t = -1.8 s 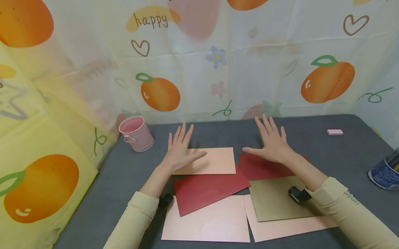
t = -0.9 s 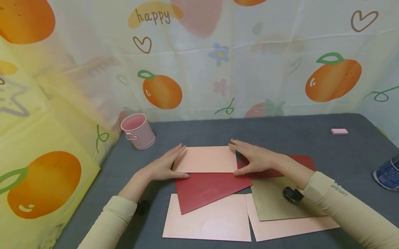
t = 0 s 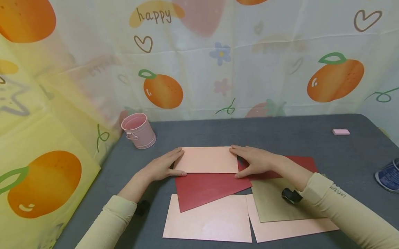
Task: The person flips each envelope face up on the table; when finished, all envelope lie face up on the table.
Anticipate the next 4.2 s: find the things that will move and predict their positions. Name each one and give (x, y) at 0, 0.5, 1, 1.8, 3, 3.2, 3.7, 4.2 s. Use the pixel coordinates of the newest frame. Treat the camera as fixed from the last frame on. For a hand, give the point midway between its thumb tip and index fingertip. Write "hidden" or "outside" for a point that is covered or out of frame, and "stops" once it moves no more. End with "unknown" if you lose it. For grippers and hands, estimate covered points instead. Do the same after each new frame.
pink envelope: (207, 160) (207, 159) (208, 155) (208, 146) (206, 137) (205, 134) (202, 131) (200, 130)
left hand: (182, 162) (182, 162) (180, 161) (176, 145) (177, 146) (176, 142) (172, 138) (171, 136)
right hand: (228, 162) (227, 163) (225, 161) (226, 147) (227, 145) (227, 143) (224, 136) (221, 133)

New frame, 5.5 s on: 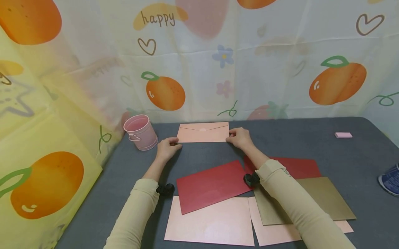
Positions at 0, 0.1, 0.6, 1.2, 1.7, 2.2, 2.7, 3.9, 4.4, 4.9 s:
red envelope: (214, 187) (214, 187) (214, 187) (214, 187) (214, 187) (216, 187) (216, 186) (211, 173) (208, 166) (210, 165)
left hand: (176, 141) (176, 141) (178, 140) (191, 168) (187, 195) (187, 196) (187, 196) (178, 186) (173, 171) (173, 165)
right hand: (224, 136) (224, 136) (227, 136) (231, 155) (237, 175) unknown

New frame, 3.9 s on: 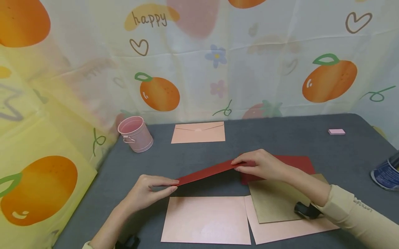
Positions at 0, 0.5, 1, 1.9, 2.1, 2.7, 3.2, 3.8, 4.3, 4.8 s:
red envelope: (207, 173) (204, 167) (206, 165) (204, 161) (202, 158) (196, 156) stops
left hand: (173, 187) (168, 172) (168, 167) (171, 171) (168, 165) (162, 158) stops
right hand: (231, 167) (229, 159) (230, 158) (233, 161) (229, 156) (221, 154) stops

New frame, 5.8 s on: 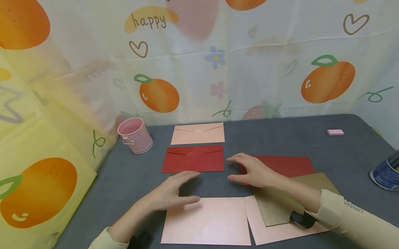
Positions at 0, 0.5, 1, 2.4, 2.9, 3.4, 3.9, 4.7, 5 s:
pink envelope: (206, 221) (206, 221) (207, 220) (210, 206) (208, 189) (198, 182) (189, 189) (190, 192) (189, 192)
left hand: (196, 185) (203, 216) (201, 222) (191, 210) (182, 188) (174, 172) (164, 171) (164, 176) (163, 175)
right hand: (224, 169) (226, 203) (227, 218) (229, 210) (231, 189) (224, 174) (215, 176) (216, 180) (216, 180)

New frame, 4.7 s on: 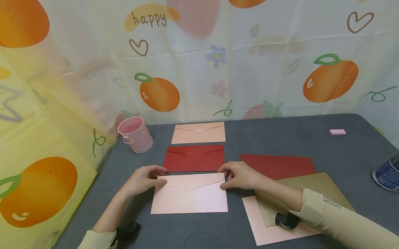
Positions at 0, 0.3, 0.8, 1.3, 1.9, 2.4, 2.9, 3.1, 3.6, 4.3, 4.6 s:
dark red envelope: (277, 170) (277, 170) (277, 170) (277, 170) (277, 170) (277, 171) (276, 172) (275, 171) (269, 168) (265, 164) (264, 164)
gold envelope: (300, 198) (300, 198) (300, 198) (300, 198) (300, 198) (301, 213) (309, 219) (308, 219) (302, 216) stops
left hand: (164, 175) (164, 175) (163, 174) (179, 173) (224, 180) (242, 177) (245, 174) (244, 174) (240, 173) (237, 171) (235, 170)
right hand: (216, 180) (217, 180) (217, 180) (231, 173) (276, 164) (285, 169) (283, 171) (280, 170) (274, 168) stops

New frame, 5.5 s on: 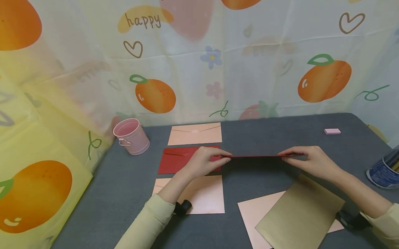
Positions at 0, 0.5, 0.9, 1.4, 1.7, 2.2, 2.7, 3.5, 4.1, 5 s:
dark red envelope: (262, 156) (258, 150) (257, 148) (256, 143) (256, 140) (254, 136) (253, 131) stops
gold envelope: (300, 214) (295, 213) (294, 211) (294, 211) (294, 211) (294, 211) (294, 211) (294, 211) (294, 211) (284, 209)
left hand: (226, 159) (222, 149) (220, 152) (220, 150) (221, 147) (218, 141) (221, 136) (221, 131) (255, 178) (247, 233)
right hand: (278, 158) (279, 150) (279, 152) (280, 152) (282, 147) (279, 139) (277, 133) (279, 131) (287, 152) (296, 177)

